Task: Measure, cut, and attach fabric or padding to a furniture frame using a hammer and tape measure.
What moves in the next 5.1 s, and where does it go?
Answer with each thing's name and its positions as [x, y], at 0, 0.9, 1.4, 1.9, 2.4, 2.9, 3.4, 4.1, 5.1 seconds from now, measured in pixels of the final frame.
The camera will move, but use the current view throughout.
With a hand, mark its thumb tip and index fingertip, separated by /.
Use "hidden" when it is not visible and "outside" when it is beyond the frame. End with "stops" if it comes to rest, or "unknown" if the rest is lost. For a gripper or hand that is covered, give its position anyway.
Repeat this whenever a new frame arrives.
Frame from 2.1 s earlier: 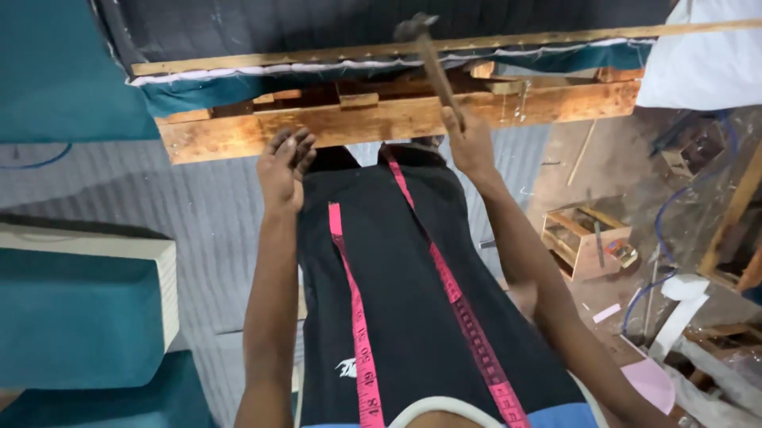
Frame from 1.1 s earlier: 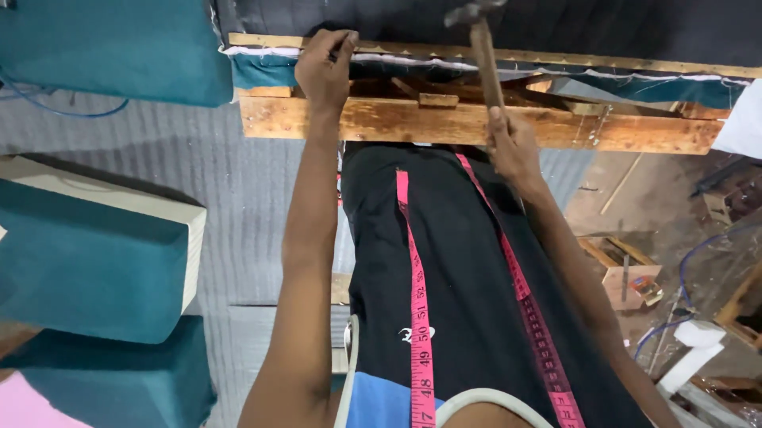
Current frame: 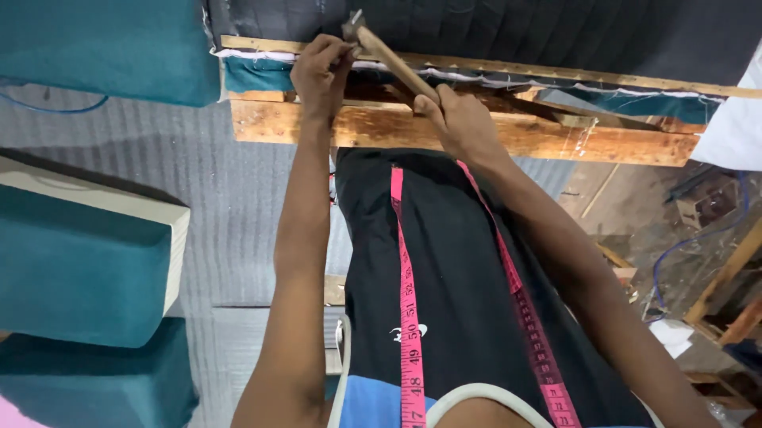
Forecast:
wooden-handled hammer: [393, 63] [405, 49] [397, 58] [447, 62] [451, 64] [432, 65] [420, 68] [345, 58] [345, 52]
left hand: [357, 48]/[349, 46] [313, 119]/[308, 98] [316, 104]/[313, 87] [300, 79]/[303, 70] [295, 47]/[286, 39] [300, 46]/[296, 39] [296, 38]/[292, 39] [289, 41]/[288, 38] [298, 57]/[282, 51]
right hand: [420, 100]/[436, 104] [422, 98]/[432, 99] [418, 103]/[426, 107] [467, 105]/[467, 130] [471, 106]/[469, 133] [459, 104]/[461, 130] [446, 107]/[451, 131] [384, 96]/[402, 109] [378, 90]/[396, 81]

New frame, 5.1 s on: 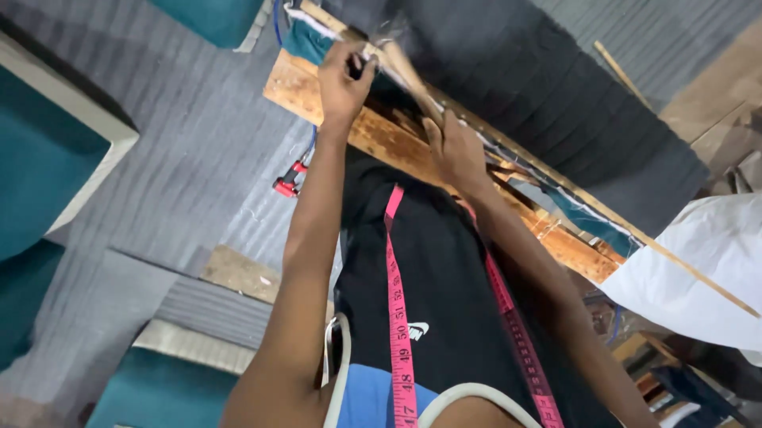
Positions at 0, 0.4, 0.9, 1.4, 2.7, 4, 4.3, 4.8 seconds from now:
wooden-handled hammer: [411, 78] [423, 78] [458, 90] [423, 78] [373, 50] [362, 44] [355, 52] [358, 54]
left hand: [367, 63]/[358, 52] [328, 123]/[329, 105] [335, 126]/[322, 114] [342, 100]/[343, 102] [313, 9]/[305, 12] [308, 11]/[299, 13] [311, 11]/[300, 17] [301, 13]/[295, 8]
right hand: [426, 120]/[437, 121] [445, 112]/[448, 123] [441, 125]/[444, 129] [438, 121]/[446, 134] [398, 91]/[406, 112] [387, 85]/[403, 91] [384, 90]/[401, 96] [387, 87]/[404, 85]

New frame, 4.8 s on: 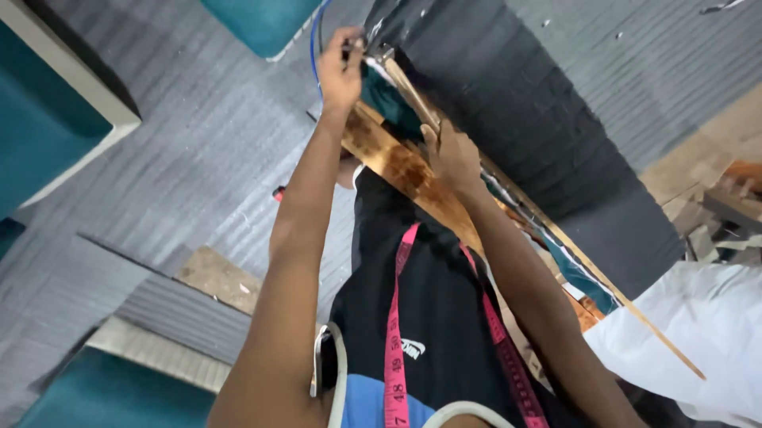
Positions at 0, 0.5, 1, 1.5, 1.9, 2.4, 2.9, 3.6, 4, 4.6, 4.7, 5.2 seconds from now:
wooden-handled hammer: [407, 92] [428, 101] [489, 228] [429, 345] [442, 360] [458, 406] [437, 406] [417, 406] outside outside stops
left hand: [361, 44]/[357, 39] [355, 56]/[355, 39] [391, 91]/[379, 87] [460, 107]/[449, 79] [493, 201]/[491, 174] [544, 335]/[564, 335] [489, 327]/[498, 325] [496, 407]/[514, 414] [496, 405]/[504, 391] [466, 406]/[481, 402] [464, 413]/[480, 410] [474, 402]/[494, 401]
right hand: [428, 126]/[440, 127] [435, 132]/[448, 136] [451, 238]/[454, 233] [410, 345]/[398, 338] [421, 342]/[402, 338] [423, 360]/[406, 355] [377, 321]/[367, 310] [394, 344]/[387, 338] [447, 371]/[443, 367] [461, 374]/[468, 373] [463, 377]/[472, 376] [472, 368]/[477, 368]

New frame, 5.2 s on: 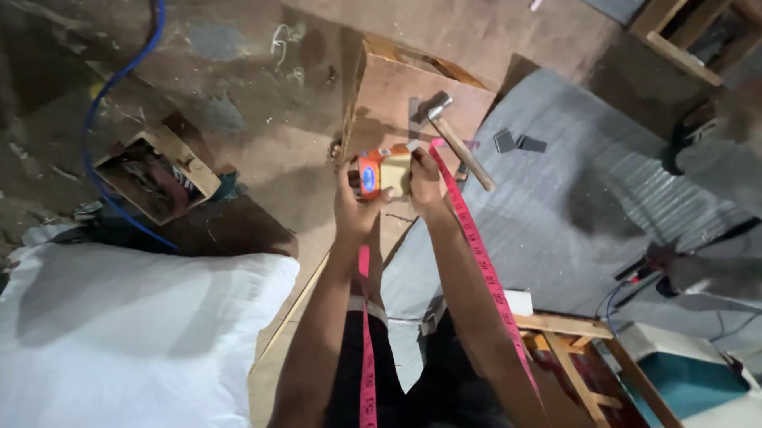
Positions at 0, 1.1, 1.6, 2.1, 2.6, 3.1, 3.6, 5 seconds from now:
wooden-handled hammer: [454, 139] [454, 139] [454, 139] [454, 139] [555, 174] [548, 161] [556, 147] outside
small orange cardboard nail box: [381, 175] [497, 151] [506, 175] stops
handful of small dark nails: hidden hidden [498, 190] [463, 226] [467, 235] [505, 171] [524, 147] [609, 86]
left hand: [389, 189]/[352, 158] [475, 153]/[470, 141] [454, 165]/[443, 153] [452, 205]/[464, 220] [469, 214]/[473, 221] [521, 168]/[515, 154] [535, 139]/[533, 137] [609, 73]/[612, 77]
right hand: [408, 154]/[399, 149] [505, 167]/[506, 163] [497, 181]/[498, 178] [478, 240]/[485, 220] [519, 180]/[538, 163] [530, 173]/[540, 160] [549, 153]/[560, 145] outside

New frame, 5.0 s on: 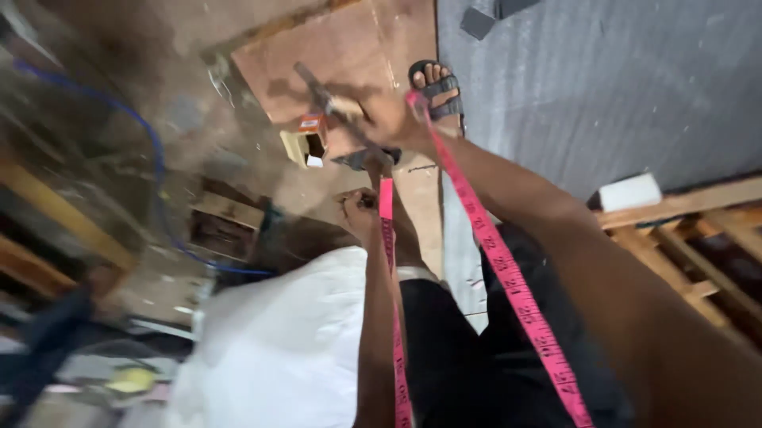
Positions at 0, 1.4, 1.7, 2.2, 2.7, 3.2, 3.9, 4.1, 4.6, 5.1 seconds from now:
wooden-handled hammer: [351, 109] outside outside outside outside outside outside outside outside outside
handful of small dark nails: [363, 201] hidden outside outside outside outside outside outside outside outside
left hand: [364, 191]/[364, 195] [237, 217]/[223, 199] outside outside outside outside outside outside outside outside
right hand: [367, 121]/[365, 105] outside outside outside outside outside outside outside unknown

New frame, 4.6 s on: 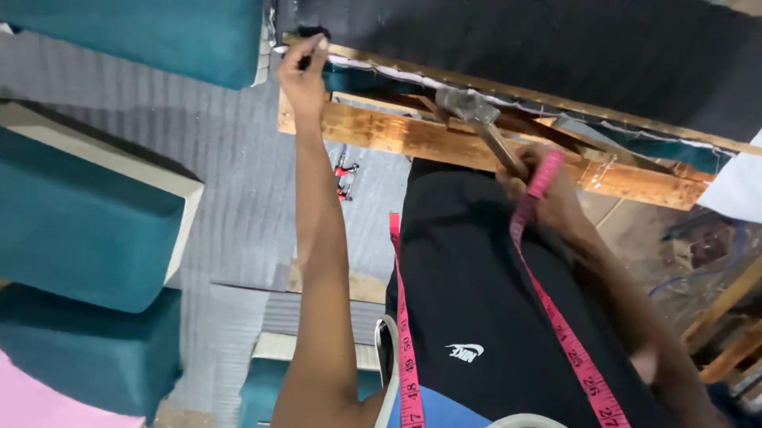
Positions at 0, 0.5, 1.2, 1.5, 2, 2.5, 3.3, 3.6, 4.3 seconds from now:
wooden-handled hammer: [494, 140] [389, 75] [364, 64] [371, 34] [371, 54] [366, 71] [347, 18] [330, 28] [330, 20]
handful of small dark nails: [305, 61] [308, 59] [312, 62] [302, 91] [312, 85] [309, 89] [308, 80] [306, 78] [315, 79]
left hand: [323, 41]/[320, 36] [324, 40]/[319, 33] [324, 42]/[318, 36] [299, 74]/[279, 57] [315, 81]/[292, 61] [312, 80]/[290, 62] [310, 78]/[288, 59] [313, 74]/[289, 57] [318, 75]/[298, 54]
right hand: [504, 179]/[508, 165] [414, 123]/[422, 125] [393, 103]/[410, 101] [393, 87]/[407, 85] [408, 89]/[416, 85] [391, 99]/[404, 86] [377, 65]/[384, 72] [371, 66]/[383, 66] [359, 49]/[374, 53]

